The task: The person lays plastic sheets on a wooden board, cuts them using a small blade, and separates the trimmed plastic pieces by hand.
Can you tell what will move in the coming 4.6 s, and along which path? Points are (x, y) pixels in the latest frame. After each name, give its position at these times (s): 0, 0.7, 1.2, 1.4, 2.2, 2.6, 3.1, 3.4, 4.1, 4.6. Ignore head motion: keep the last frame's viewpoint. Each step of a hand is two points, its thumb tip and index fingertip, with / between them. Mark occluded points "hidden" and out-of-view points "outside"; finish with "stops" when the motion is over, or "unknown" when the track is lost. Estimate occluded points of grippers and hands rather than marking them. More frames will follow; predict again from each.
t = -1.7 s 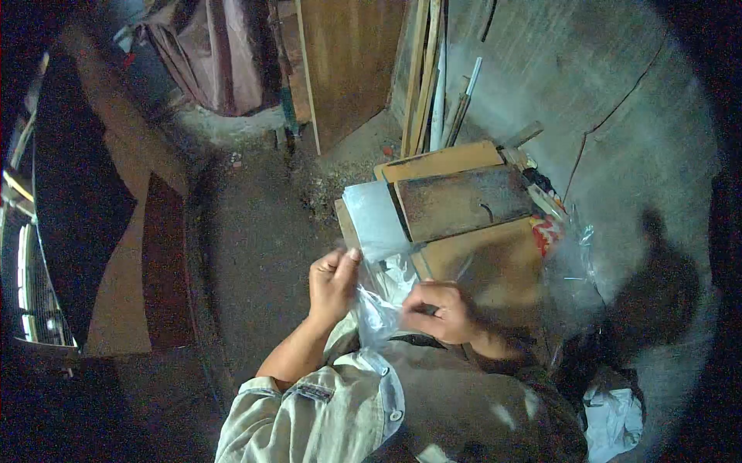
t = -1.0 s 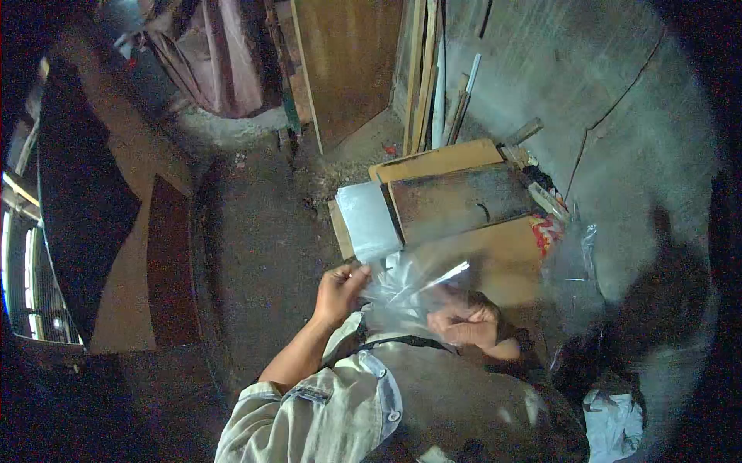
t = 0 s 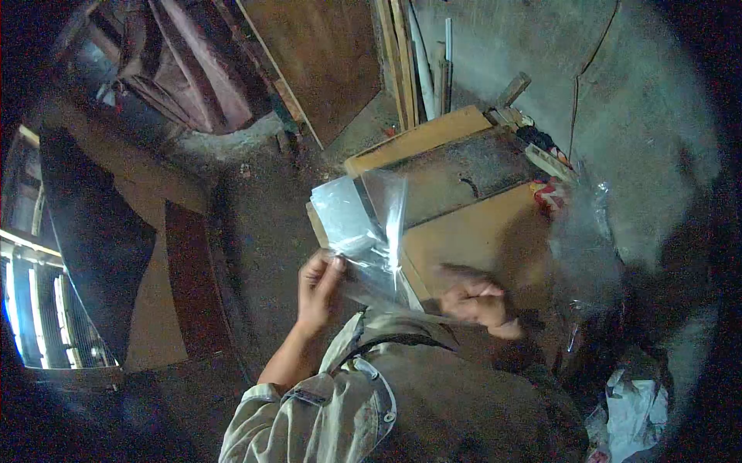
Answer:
clear plastic sheet: (406, 245) (448, 259) (403, 130) (411, 135) (414, 189) (408, 186) (407, 187) (411, 191) stops
left hand: (343, 262)/(347, 269) (379, 243)/(377, 242) (330, 110)/(326, 109) (339, 157)/(332, 145) (368, 214)/(371, 201) (368, 220)/(370, 204) (400, 219)/(393, 191) unknown
right hand: (452, 313)/(429, 279) (500, 218)/(500, 211) (446, 76)/(445, 73) (469, 99)/(466, 91) (468, 194)/(455, 186) (417, 198)/(405, 174) (401, 171)/(401, 150) (427, 204)/(420, 183) (435, 215)/(428, 193) (438, 222)/(433, 198)

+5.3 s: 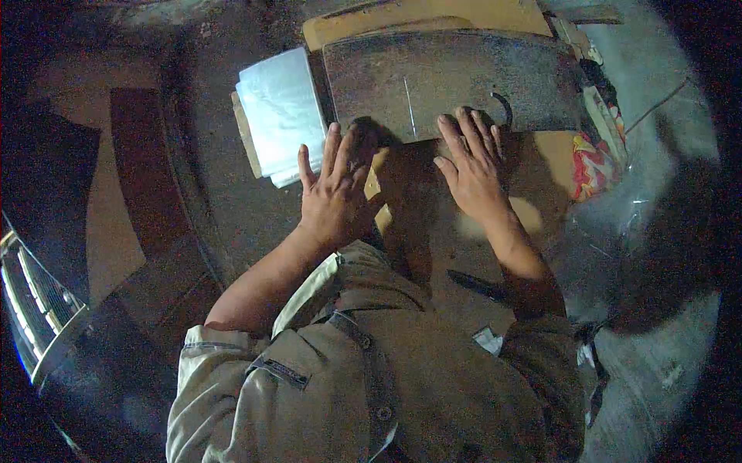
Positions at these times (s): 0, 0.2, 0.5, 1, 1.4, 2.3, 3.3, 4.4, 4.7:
small clear plastic strip: hidden hidden hidden hidden (433, 190) (440, 253) (436, 231) (463, 212) hidden
left hand: (383, 197)/(373, 142) (383, 198)/(372, 144) (384, 200)/(374, 145) (384, 248)/(388, 205) (373, 258)/(375, 232) (425, 246)/(429, 209) (420, 229)/(425, 226) (394, 218)/(400, 219) (415, 206)/(415, 204)

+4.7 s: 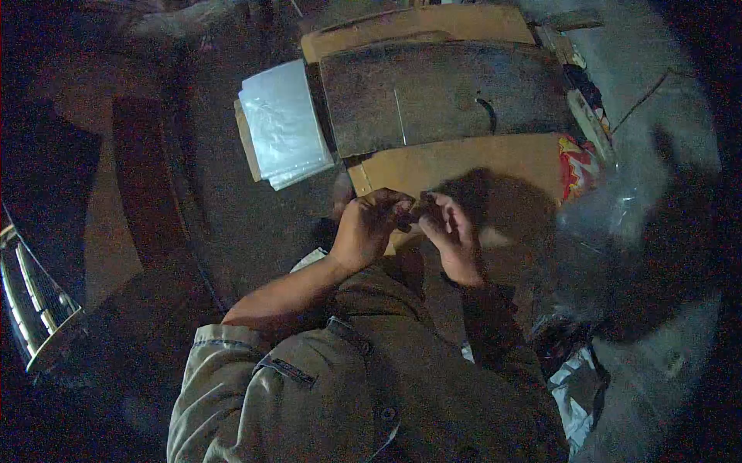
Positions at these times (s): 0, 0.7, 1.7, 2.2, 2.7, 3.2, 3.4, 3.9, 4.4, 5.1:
clear plastic sheet: (398, 101) (398, 101) (398, 101) (398, 101) (398, 101) (398, 101) (398, 101) (398, 101) (398, 101) (388, 129)
small curved black blade: (489, 112) (489, 112) (489, 112) (496, 111) (441, 129) (419, 135) (417, 134) (492, 103) stops
left hand: (405, 204)/(405, 203) (378, 190)/(374, 175) (429, 196)/(411, 145) stops
right hand: (424, 219)/(427, 201) (416, 166)/(416, 166) (428, 160)/(429, 157) (493, 111)/(504, 107) (450, 133)/(451, 125) (428, 141)/(428, 132) (427, 141)/(425, 133) (491, 110)/(494, 106) (449, 158)/(452, 154) (415, 179)/(414, 177)

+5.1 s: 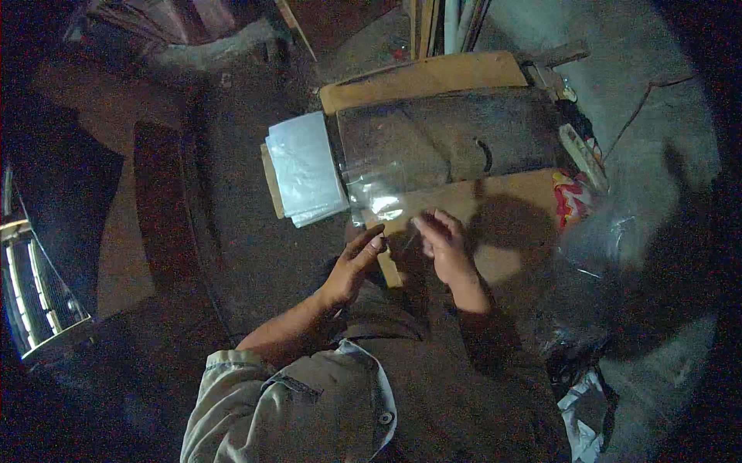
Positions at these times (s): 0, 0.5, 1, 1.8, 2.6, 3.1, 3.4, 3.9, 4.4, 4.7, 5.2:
clear plastic sheet: (397, 176) (403, 228) (381, 363) (391, 131) (400, 150) stops
small clear plastic strip: hidden hidden hidden hidden hidden hidden hidden hidden (448, 257) (446, 243) (431, 269)
left hand: (375, 240)/(382, 231) (334, 269)/(337, 269) (293, 431)/(333, 435) (363, 208)/(351, 166) (392, 223)/(382, 171) (392, 223)/(382, 168) (390, 218)/(385, 169) (389, 231)/(377, 182) (381, 299)/(387, 262) (382, 304)/(387, 281) (421, 278)/(423, 263)
right hand: (420, 219)/(419, 217) (408, 324)/(410, 320) (420, 356)/(389, 319) (428, 126)/(434, 128) (419, 147)/(418, 121) (419, 160)/(417, 132) (419, 158)/(418, 131) (428, 171)/(431, 144) (440, 258)/(454, 247) (447, 255)/(454, 252) (442, 282)/(450, 271)

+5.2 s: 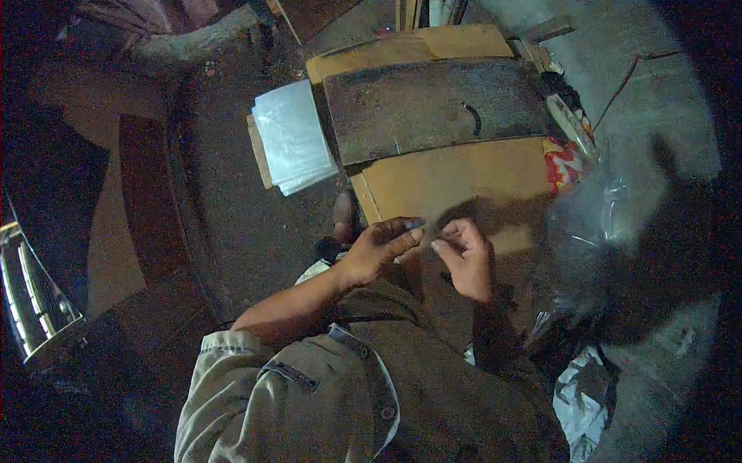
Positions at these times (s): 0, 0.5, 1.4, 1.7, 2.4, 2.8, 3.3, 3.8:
left hand: (416, 237)/(417, 223) (410, 226)/(421, 218) (391, 201)/(397, 202) (380, 191)/(385, 194) (396, 210)/(399, 208) (387, 178)/(389, 177) (406, 213)/(397, 177) (421, 196)/(404, 154)
right hand: (438, 243)/(446, 231) (435, 242)/(440, 218) (422, 254)/(422, 241) (435, 238)/(438, 223) (409, 227)/(408, 224) (416, 197)/(414, 198) (414, 172)/(411, 169) (415, 177)/(418, 170)

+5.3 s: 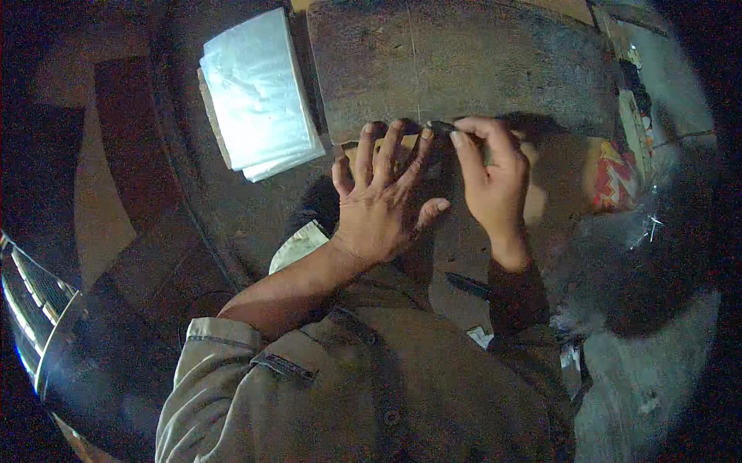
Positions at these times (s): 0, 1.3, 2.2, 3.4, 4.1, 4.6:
clear plastic sheet: (415, 69) (415, 69) (385, 119) (283, 443) outside outside
small curved black blade: (450, 128) (535, 111) (536, 125) stops
left hand: (443, 204)/(429, 138) (442, 210)/(438, 147) (300, 211)/(367, 196) (145, 412)/(211, 414) (121, 454)/outside outside
right hand: (459, 137)/(462, 125) (525, 133)/(542, 127) (409, 230)/(409, 234) outside outside outside

